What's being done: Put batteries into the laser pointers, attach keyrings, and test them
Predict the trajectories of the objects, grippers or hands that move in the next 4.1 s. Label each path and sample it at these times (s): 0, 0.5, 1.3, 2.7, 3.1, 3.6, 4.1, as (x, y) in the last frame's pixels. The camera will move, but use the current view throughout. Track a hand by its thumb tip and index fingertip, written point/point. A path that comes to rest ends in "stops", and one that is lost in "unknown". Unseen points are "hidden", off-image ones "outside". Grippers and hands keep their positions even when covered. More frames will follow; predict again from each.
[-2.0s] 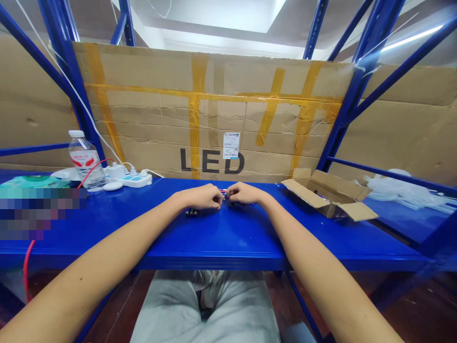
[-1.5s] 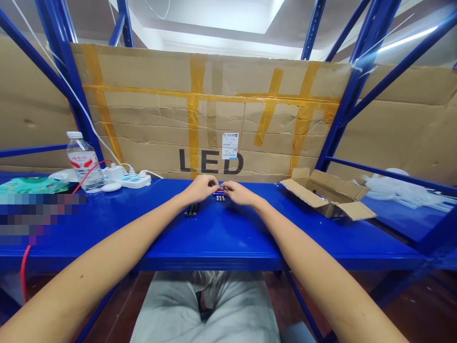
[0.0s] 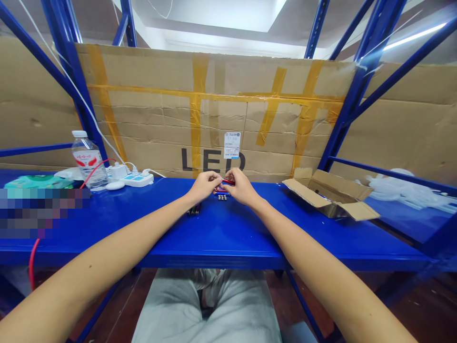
right hand: (224, 183)/(225, 181) (224, 183)/(224, 182) (223, 181)/(229, 190) (228, 187)/(231, 185) (230, 185)/(229, 186) stops

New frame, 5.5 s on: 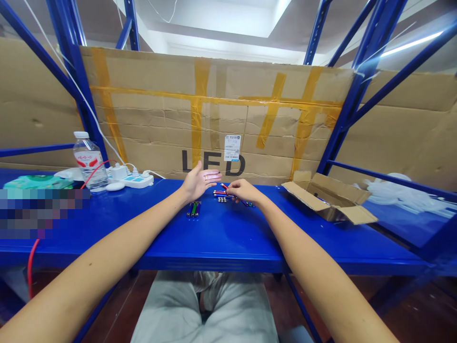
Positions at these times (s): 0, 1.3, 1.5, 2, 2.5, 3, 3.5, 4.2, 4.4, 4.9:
left hand: (201, 160)/(220, 172) (203, 160)/(220, 174) (203, 160)/(220, 174) (202, 160)/(220, 174) (203, 161)/(220, 175) (203, 161)/(220, 174) (226, 187)/(228, 182) (222, 181)/(222, 183) (221, 185)/(221, 186) (218, 188)/(219, 190)
right hand: (225, 193)/(227, 195) (229, 189)/(228, 192) (229, 189)/(228, 191) (230, 187)/(231, 192) (230, 188)/(232, 193) (230, 187)/(231, 191) (225, 187)/(227, 193) (234, 183)/(229, 184) (233, 184)/(227, 186) (234, 190)/(225, 188)

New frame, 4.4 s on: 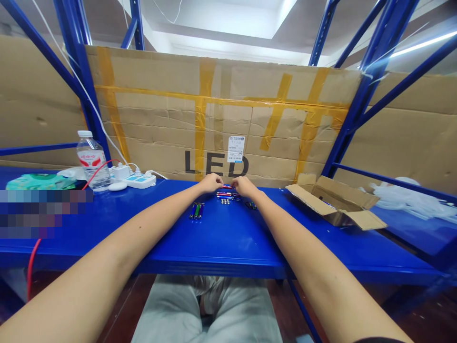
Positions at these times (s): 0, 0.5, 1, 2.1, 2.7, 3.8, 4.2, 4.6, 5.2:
purple laser pointer: (202, 209) (202, 209) (201, 207) (219, 196) (215, 201) (221, 199) (218, 201) (225, 197) (225, 197)
left hand: (224, 186)/(223, 188) (220, 190)/(222, 192) (203, 197)/(205, 200) (222, 201)/(224, 202) (215, 204)/(219, 206) (222, 200)/(224, 201) (217, 207)/(218, 208) (229, 197)/(229, 197) (231, 202)/(234, 203)
right hand: (236, 186)/(230, 188) (237, 192)/(227, 190) (205, 208)/(196, 210) (241, 199)/(238, 196) (235, 206)/(236, 202) stops

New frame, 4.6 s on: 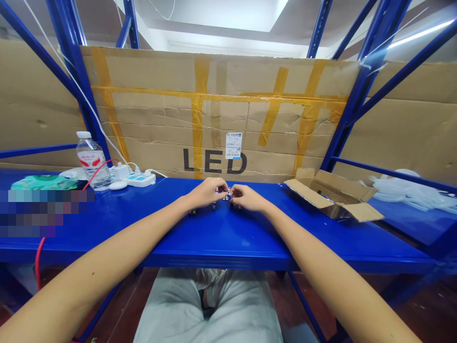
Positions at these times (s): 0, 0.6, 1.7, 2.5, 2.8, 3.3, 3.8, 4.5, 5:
purple laser pointer: (223, 192) (223, 193) (225, 193) (206, 177) (214, 177) (225, 185) (224, 189) stops
left hand: (227, 193)/(227, 193) (229, 197)/(232, 199) (227, 192)/(231, 195) (211, 167)/(212, 168) (219, 175)/(219, 174) (229, 187)/(228, 187) (227, 187)/(226, 195) stops
right hand: (232, 201)/(232, 197) (233, 203)/(231, 197) (230, 201)/(230, 197) (212, 209)/(215, 210) (226, 193)/(227, 194) (230, 182)/(232, 185) (231, 189)/(233, 191) stops

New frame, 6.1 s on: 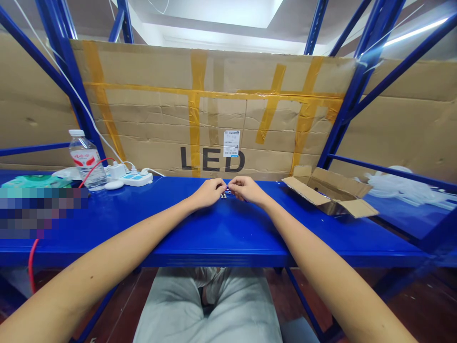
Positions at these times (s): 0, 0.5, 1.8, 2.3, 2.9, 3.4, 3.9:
keyring with end cap: hidden (242, 198) (229, 187) (231, 187) (230, 187) (230, 187) hidden
left hand: (225, 186)/(226, 191) (221, 177)/(227, 178) (226, 186)/(221, 189) (230, 189)/(228, 187) (227, 187)/(226, 191) (226, 188)/(224, 187) (224, 185)/(221, 181)
right hand: (228, 186)/(229, 188) (244, 199)/(244, 200) (227, 186)/(231, 190) (233, 187)/(231, 195) (233, 188)/(231, 190) (232, 188)/(230, 191) (232, 189)/(226, 190)

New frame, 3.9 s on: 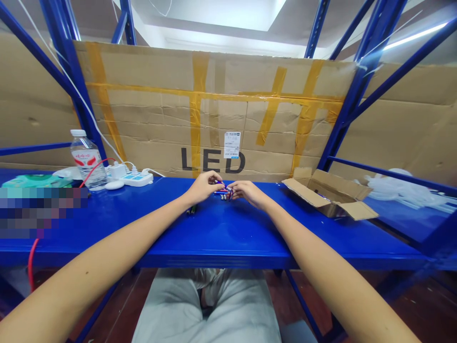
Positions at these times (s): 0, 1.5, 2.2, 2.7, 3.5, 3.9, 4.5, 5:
purple laser pointer: (226, 188) (230, 189) (230, 186) (230, 186) (231, 186) (233, 185) (235, 183) (227, 182)
left hand: (225, 186)/(222, 182) (203, 160)/(222, 174) (203, 161)/(222, 174) (203, 161)/(222, 174) (204, 161)/(221, 175) (203, 161)/(221, 175) (203, 162)/(220, 175) (226, 185)/(228, 184)
right hand: (232, 190)/(226, 191) (233, 190)/(235, 192) (234, 188)/(235, 190) (235, 187)/(235, 190) (235, 186)/(236, 189) (237, 183)/(239, 188) (237, 182)/(239, 188) (228, 183)/(230, 191)

